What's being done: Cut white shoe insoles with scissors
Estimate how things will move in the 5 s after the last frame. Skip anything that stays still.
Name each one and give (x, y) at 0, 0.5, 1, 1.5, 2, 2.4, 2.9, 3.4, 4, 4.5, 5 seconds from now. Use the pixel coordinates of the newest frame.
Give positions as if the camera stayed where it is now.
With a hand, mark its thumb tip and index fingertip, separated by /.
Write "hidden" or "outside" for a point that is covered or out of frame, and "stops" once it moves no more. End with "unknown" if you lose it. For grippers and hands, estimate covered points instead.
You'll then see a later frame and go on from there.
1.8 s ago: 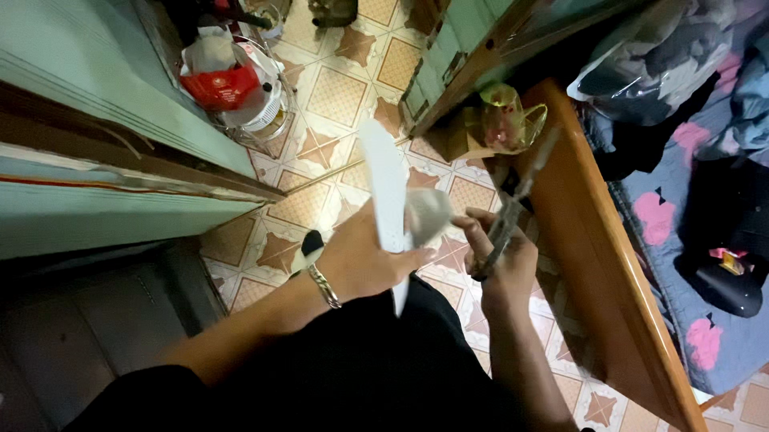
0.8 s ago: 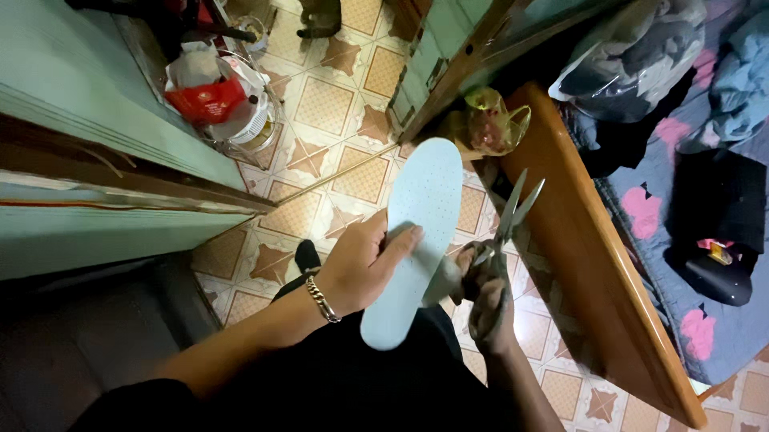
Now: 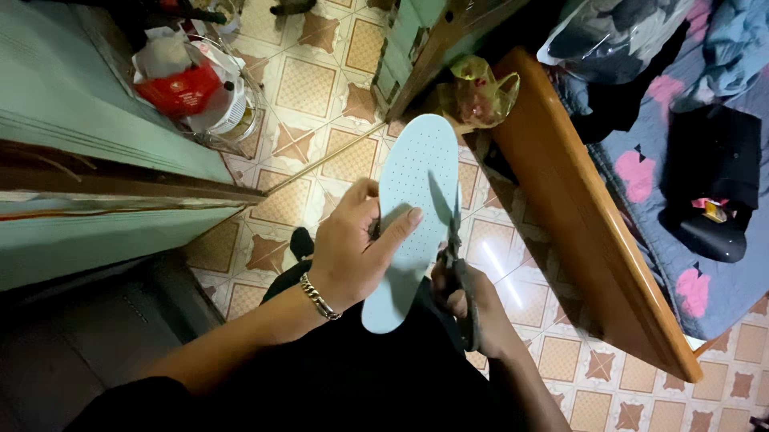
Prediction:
white perforated insole: (412, 222) (406, 206) (447, 210) (406, 216) (426, 219) (429, 226) (423, 216) (423, 221) (420, 233) (421, 237) (424, 242)
white perforated insole: (356, 240) (307, 224) (316, 227) (436, 248) (453, 256) (453, 262) (420, 274) (387, 286) (382, 297) (381, 303) (380, 308)
large dark-handled scissors: (454, 250) (474, 243) (543, 220) (513, 218) (468, 245) (471, 252) (466, 252) (457, 248) (458, 253) stops
left hand: (415, 215)/(398, 233) (418, 213)/(394, 225) (443, 252)/(416, 212) (424, 206)/(396, 245) (434, 216)/(436, 227) (439, 221)/(428, 241) (426, 219)/(404, 243) (436, 222)/(415, 235) (435, 227)/(416, 244) (440, 228)/(422, 244) (436, 237)/(415, 256)
right hand: (452, 289)/(444, 292) (464, 273)/(439, 282) (486, 220)/(486, 226) (494, 226)/(466, 248) (456, 273)/(439, 272) (456, 277)/(435, 277) (470, 293)/(453, 302) (451, 273)/(438, 297) (452, 272)/(444, 293) (455, 278)/(437, 302) (463, 279)/(446, 293)

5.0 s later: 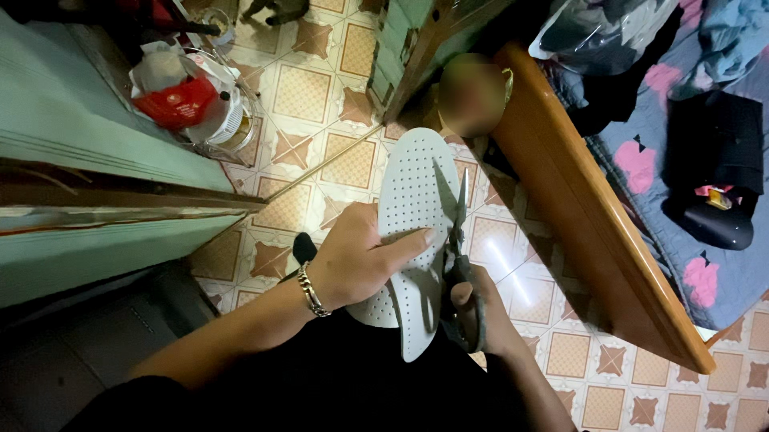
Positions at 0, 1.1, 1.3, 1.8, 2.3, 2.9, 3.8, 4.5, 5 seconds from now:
white perforated insole: (416, 240) (420, 245) (421, 247) (424, 258) (426, 258) (428, 260) (423, 257) (416, 263) (407, 266)
white perforated insole: (375, 307) (374, 314) (374, 315) (372, 325) (372, 326) (368, 325) (356, 308) (347, 303) (339, 292)
large dark-handled scissors: (458, 252) (465, 251) (465, 252) (471, 255) (477, 249) (482, 244) (489, 242) stops
left hand: (428, 235)/(408, 254) (433, 247)/(406, 267) (435, 247)/(403, 267) (438, 257)/(393, 268) (438, 260)/(401, 273) (447, 258)/(396, 274) (438, 257)/(388, 247) (419, 259)/(388, 249) (432, 268)/(390, 247)
right hand: (461, 277)/(445, 291) (464, 283)/(461, 299) (461, 281)/(463, 302) (475, 290)/(460, 296) (466, 282)/(467, 293) (489, 287)/(474, 294) (480, 274)/(476, 291) (500, 277)/(478, 286) (499, 278)/(484, 291)

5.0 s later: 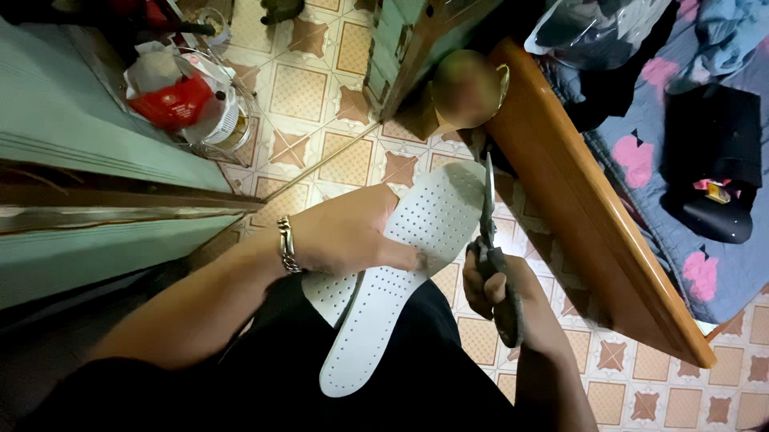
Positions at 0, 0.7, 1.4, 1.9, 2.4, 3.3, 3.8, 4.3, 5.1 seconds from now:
white perforated insole: (399, 264) (379, 263) (361, 271) (381, 214) (360, 203) (356, 212) (346, 209) (339, 203) (337, 190)
white perforated insole: (330, 292) (308, 278) (292, 275) (308, 298) (401, 260) (405, 292) (390, 293) (373, 293) (347, 291)
large dark-handled scissors: (487, 240) (485, 247) (473, 256) (486, 239) (450, 231) (466, 232) (466, 241) (464, 252) (460, 261)
left hand: (424, 266)/(381, 246) (408, 269)/(374, 232) (385, 275)/(357, 249) (367, 184)/(411, 233) (414, 287)/(411, 221) (424, 234)/(425, 222) (432, 218)/(418, 215) (414, 230)/(414, 227) (387, 250)/(409, 225)
right hand: (491, 275)/(477, 289) (499, 291)/(474, 294) (480, 294)/(473, 306) (498, 277)/(468, 295) (434, 254)/(430, 269) (467, 271)/(440, 283) (461, 268)/(452, 290) (462, 278)/(455, 296) (464, 296)/(455, 314)

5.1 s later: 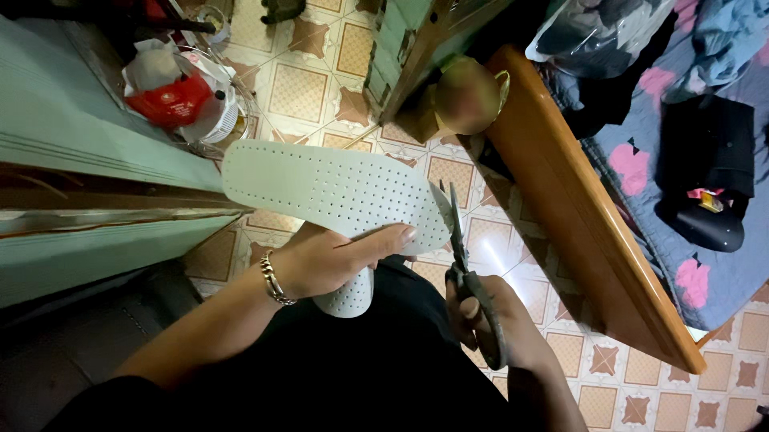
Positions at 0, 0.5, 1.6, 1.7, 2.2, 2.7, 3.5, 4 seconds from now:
white perforated insole: (339, 193) (348, 202) (341, 195) (341, 195) (340, 195) (338, 196) (342, 204) (354, 215)
white perforated insole: (347, 295) (350, 301) (329, 294) (326, 294) (321, 294) (316, 294) (304, 296) (299, 303)
large dark-handled scissors: (461, 266) (467, 267) (453, 270) (451, 268) (449, 269) (444, 270) (437, 274) (433, 265)
left hand: (388, 254)/(411, 229) (405, 244)/(419, 245) (384, 254)/(383, 265) (364, 264)/(397, 246) (361, 262)/(396, 250) (359, 268)/(393, 251) (345, 272)/(380, 264) (382, 280)/(394, 278)
right hand: (466, 302)/(455, 320) (491, 317)/(457, 312) (455, 318)/(456, 314) (453, 309)/(447, 312) (463, 302)/(452, 324) (464, 303)/(448, 321) (449, 325)/(448, 326) (443, 314)/(434, 312)

